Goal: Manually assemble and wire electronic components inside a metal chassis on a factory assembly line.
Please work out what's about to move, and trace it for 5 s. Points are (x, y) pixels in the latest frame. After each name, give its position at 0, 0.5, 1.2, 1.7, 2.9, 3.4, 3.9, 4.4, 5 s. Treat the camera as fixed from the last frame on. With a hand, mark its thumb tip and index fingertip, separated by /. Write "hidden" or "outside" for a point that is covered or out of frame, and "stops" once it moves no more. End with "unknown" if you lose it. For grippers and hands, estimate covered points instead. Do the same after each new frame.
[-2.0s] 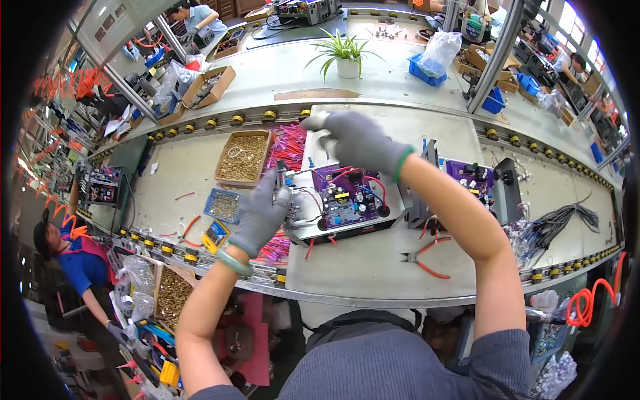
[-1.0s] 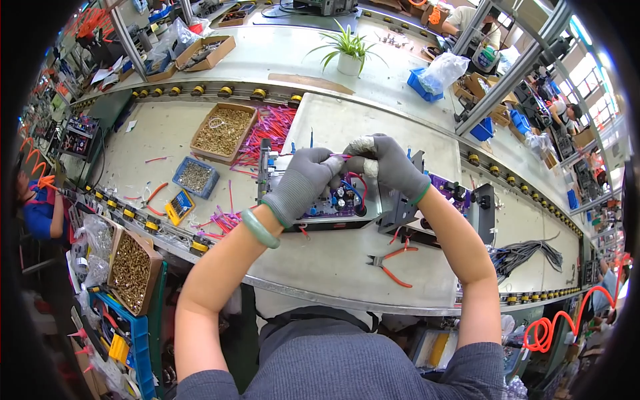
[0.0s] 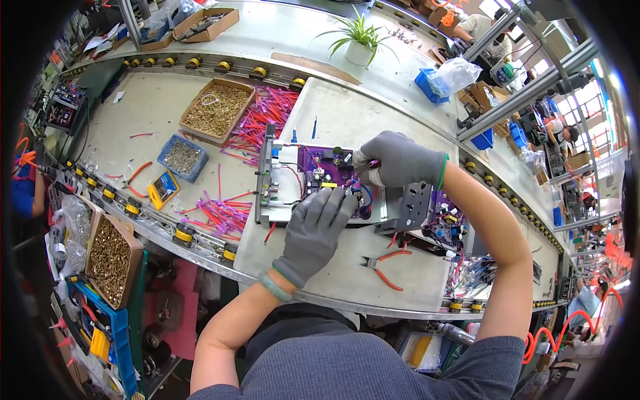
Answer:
metal chassis with purple circuit board: (318, 185) (318, 185) (318, 185) (318, 185) (318, 185) (318, 185) (334, 183) (290, 175) (284, 173)
metal chassis with purple circuit board: (436, 213) (436, 213) (436, 213) (436, 213) (436, 213) (436, 213) (433, 217) (406, 203) (401, 197)
left hand: (336, 222)/(349, 196) (337, 220)/(347, 199) (331, 224)/(346, 202) (355, 196)/(341, 187) (351, 228)/(357, 209) (349, 228)/(355, 210) (346, 183)/(360, 155) (332, 155)/(315, 131) (308, 145)/(307, 105)
right hand: (373, 177)/(368, 175) (375, 182)/(369, 178) (373, 189)/(367, 183) (368, 190)/(361, 183) (364, 175)/(360, 171) (354, 176)/(351, 171) (488, 215)/(497, 205) (456, 210)/(448, 208) (453, 199)/(442, 193)

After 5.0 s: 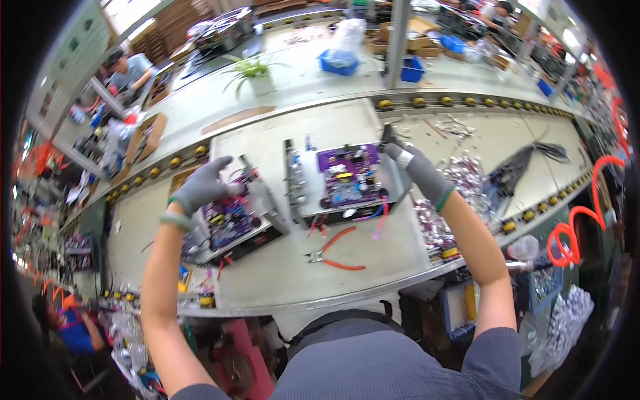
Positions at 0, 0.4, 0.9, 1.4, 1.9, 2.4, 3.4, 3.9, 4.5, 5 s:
metal chassis with purple circuit board: (234, 220) (218, 214) stops
left hand: (239, 190)/(229, 160) (311, 192)/(287, 154) (304, 184)/(282, 151) (353, 134)/(344, 132) (310, 163)/(305, 151) (312, 172)/(305, 161) (312, 168)/(306, 160) (315, 165)/(310, 150) (362, 164)/(360, 161) (372, 214)/(365, 194)
right hand: (388, 149)/(383, 150) (393, 126)/(391, 142) (356, 142)/(348, 138) (362, 140)/(359, 135) (372, 144)/(368, 142) (369, 145)/(366, 144) (367, 145)/(366, 146) (384, 214)/(375, 212) (375, 171)/(376, 166) (377, 164)/(378, 165)

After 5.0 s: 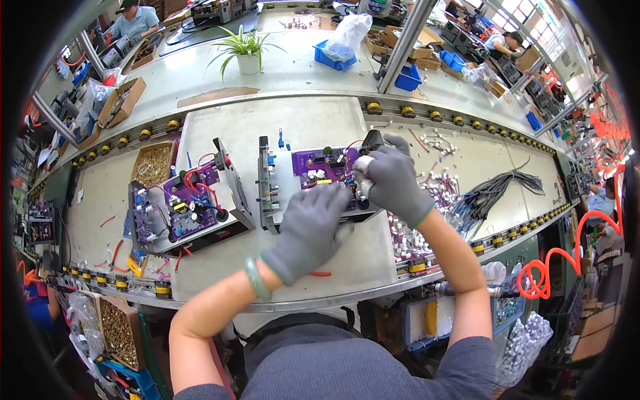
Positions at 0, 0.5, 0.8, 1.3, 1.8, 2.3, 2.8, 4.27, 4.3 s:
left hand: (348, 222)/(343, 201) (313, 255)/(314, 238) (315, 251)/(313, 240) (315, 254)/(316, 238) (318, 189)/(314, 174) (363, 159)/(362, 175) (288, 178)/(286, 154) (279, 223)/(286, 219) (277, 227)/(283, 223)
right hand: (360, 169)/(361, 171) (357, 176)/(356, 174) (361, 179)/(357, 175) (357, 182)/(349, 179) (357, 178)/(354, 176) (366, 171)/(367, 166) (358, 166)/(357, 164) (357, 222)/(351, 211) (357, 222)/(351, 212)

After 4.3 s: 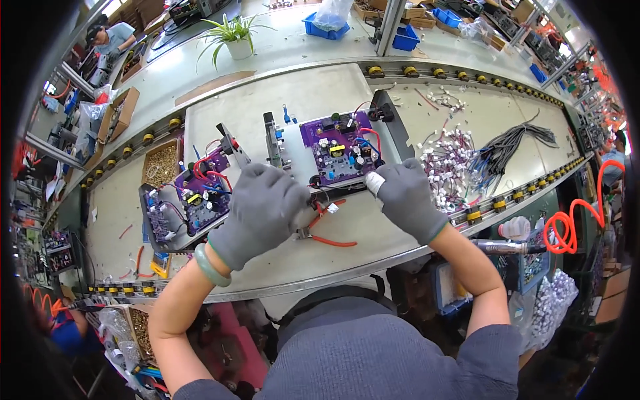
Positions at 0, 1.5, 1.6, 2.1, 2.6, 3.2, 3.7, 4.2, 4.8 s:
left hand: (295, 201)/(301, 195) (299, 122)/(296, 124) (300, 122)/(297, 123) (298, 121)/(295, 122) (301, 123)/(295, 122) (295, 134)/(291, 132) (285, 133)/(284, 119) (270, 133)/(261, 117) (269, 145)/(258, 157)
right hand: (376, 186)/(369, 176) (324, 221)/(324, 219) (319, 213)/(318, 211) (300, 184)/(303, 173) (299, 189)/(305, 179) (301, 151)/(305, 140) (286, 140)/(285, 148) (299, 136)/(300, 134) (291, 155)/(292, 154)

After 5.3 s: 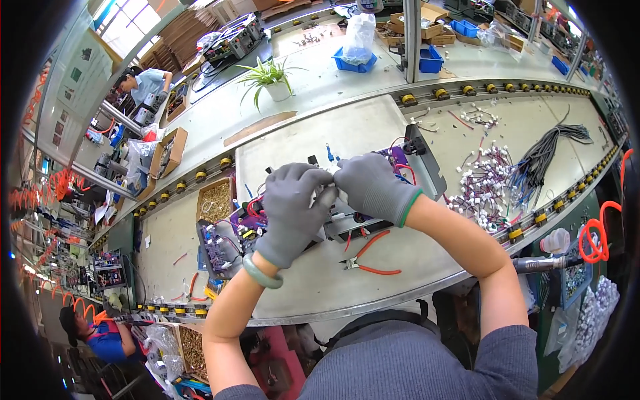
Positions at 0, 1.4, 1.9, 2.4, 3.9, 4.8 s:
red wire with purple terminal sleeves: hidden hidden hidden hidden (234, 264) (315, 241)
left hand: (330, 187)/(323, 175) (333, 202)/(322, 203) (187, 257)/(177, 248) (257, 276)/(253, 271) (234, 267)/(237, 262) (322, 250)/(318, 234)
right hand: (342, 184)/(345, 181) (334, 183)/(336, 186) (473, 106)/(467, 104) (473, 172)/(471, 173) (487, 208)/(484, 208) (481, 203)/(479, 203)

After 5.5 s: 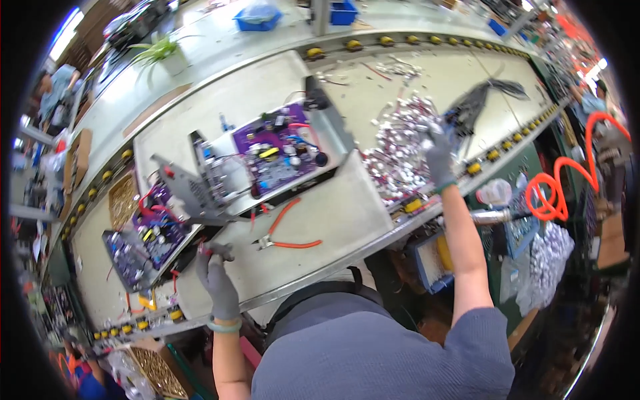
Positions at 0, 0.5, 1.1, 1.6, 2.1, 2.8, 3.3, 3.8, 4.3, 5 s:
red wire with purple terminal sleeves: (207, 250) (273, 232) (197, 125) (223, 128) (228, 128) (233, 127) (234, 125) (236, 125) (237, 128) (185, 125)
short cable with white connectors: (429, 137) (292, 219) (260, 130) (259, 131) (263, 137) (267, 142) (269, 144) (268, 145) (269, 147) (257, 125)
left hand: (219, 255)/(224, 253) (292, 221)/(293, 198) (201, 127)/(199, 132) (210, 142)/(203, 131) (212, 145)/(206, 131) (215, 143)/(208, 128) (217, 143)/(210, 134) (217, 143)/(210, 130) (216, 148)/(208, 127) (192, 125)/(196, 125)
right hand: (421, 134)/(422, 126) (296, 225)/(302, 241) (272, 130)/(268, 128) (276, 130)/(276, 129) (276, 137)/(279, 133) (282, 138)/(276, 139) (287, 141)/(282, 140) (282, 141)/(278, 139) (290, 143)/(277, 140) (254, 138)/(239, 127)

